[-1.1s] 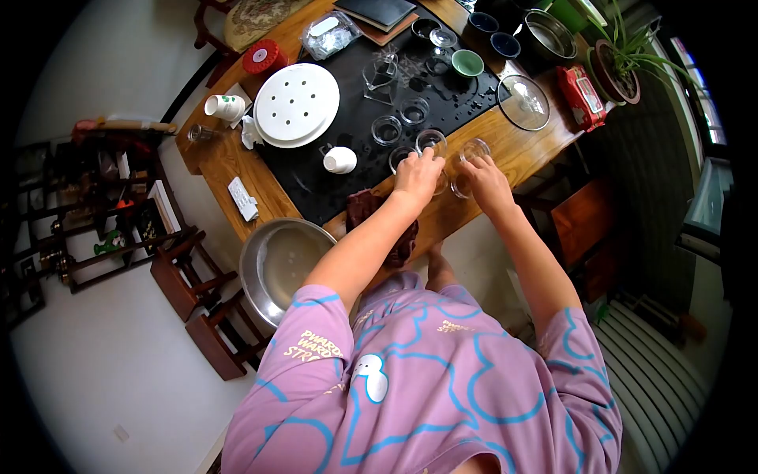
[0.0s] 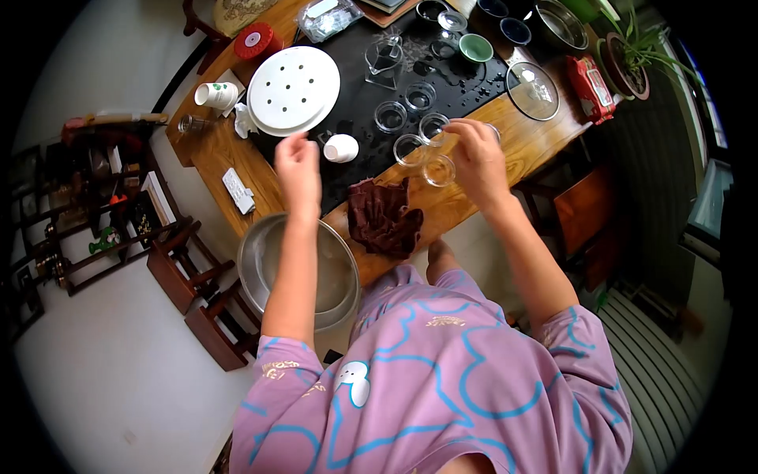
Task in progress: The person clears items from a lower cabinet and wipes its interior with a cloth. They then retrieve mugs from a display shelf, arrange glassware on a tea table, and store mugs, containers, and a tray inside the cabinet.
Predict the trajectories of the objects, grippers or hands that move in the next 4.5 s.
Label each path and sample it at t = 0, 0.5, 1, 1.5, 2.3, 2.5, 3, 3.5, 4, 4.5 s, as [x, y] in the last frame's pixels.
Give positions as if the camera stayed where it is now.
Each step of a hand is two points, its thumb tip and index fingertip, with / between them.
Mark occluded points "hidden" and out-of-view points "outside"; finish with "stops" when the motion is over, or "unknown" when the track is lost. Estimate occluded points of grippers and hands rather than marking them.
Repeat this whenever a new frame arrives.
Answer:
white round perforated tea tray: [293, 90] [289, 90] [283, 89] [426, 199] [540, 365] [541, 369] [534, 369] stops
left hand: [312, 143]/[304, 136] [256, 104]/[266, 107] [258, 108]/[265, 104] [320, 206]/[307, 174] [534, 352]/[530, 339] [541, 356]/[537, 346] [539, 363]/[537, 355] [537, 365]/[535, 359] [534, 367]/[532, 358] [525, 369]/[527, 357]
right hand: [454, 144]/[447, 130] [309, 75]/[328, 81] [305, 81]/[317, 74] [447, 227]/[463, 184] [524, 373]/[520, 367] [525, 375]/[521, 369] [522, 376]/[517, 369] [518, 378]/[516, 373] [520, 376]/[519, 371] [545, 377]/[541, 385]

